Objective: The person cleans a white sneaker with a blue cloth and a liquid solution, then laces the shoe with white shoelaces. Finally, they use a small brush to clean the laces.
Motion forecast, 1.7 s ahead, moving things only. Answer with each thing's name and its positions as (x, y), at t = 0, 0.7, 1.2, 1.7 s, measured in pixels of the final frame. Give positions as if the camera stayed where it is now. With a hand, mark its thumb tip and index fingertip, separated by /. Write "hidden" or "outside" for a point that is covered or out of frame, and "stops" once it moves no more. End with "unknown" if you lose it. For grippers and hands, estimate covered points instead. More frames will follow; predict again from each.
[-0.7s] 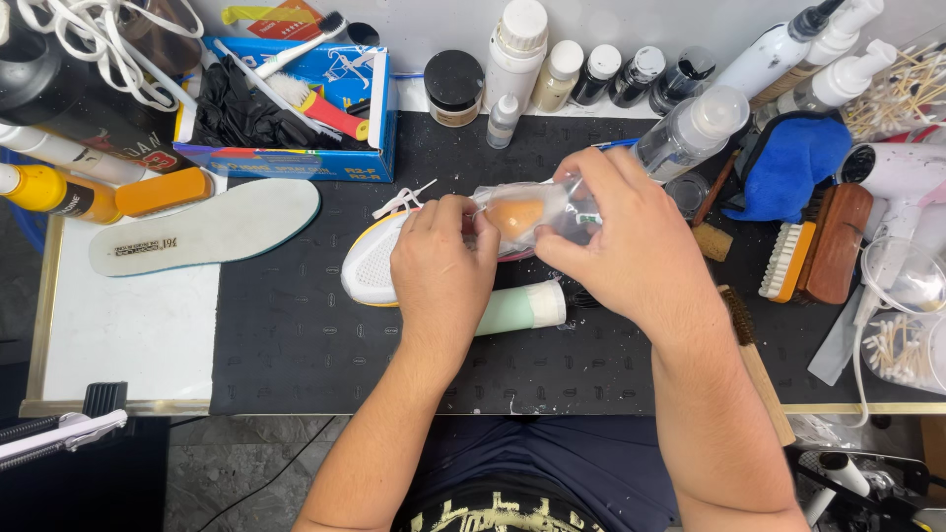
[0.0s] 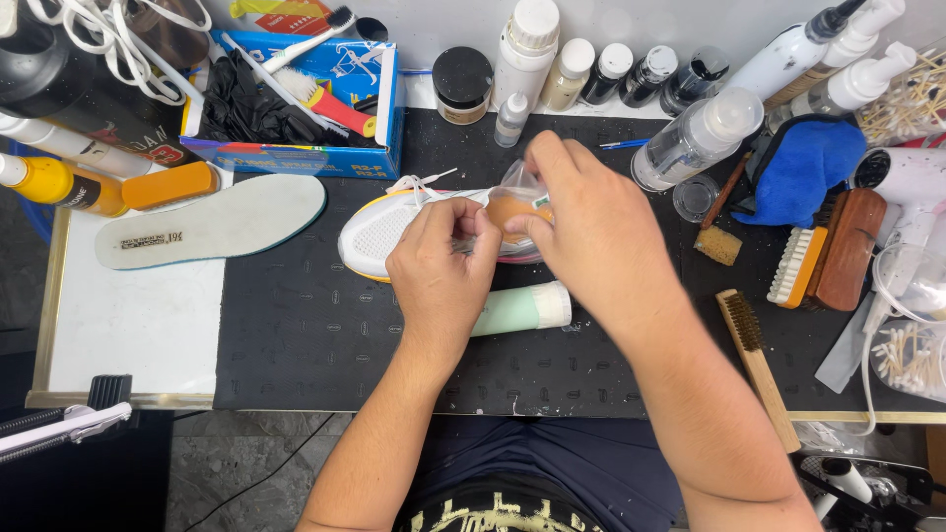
clear plastic shoe insert: (520, 204) (500, 190) hidden hidden
left hand: (485, 215)/(473, 216) (439, 292)/(397, 184) (435, 288)/(386, 186) (432, 284)/(382, 185)
right hand: (517, 229)/(538, 178) (494, 219)/(501, 217) (462, 235)/(473, 236) (455, 220)/(443, 222)

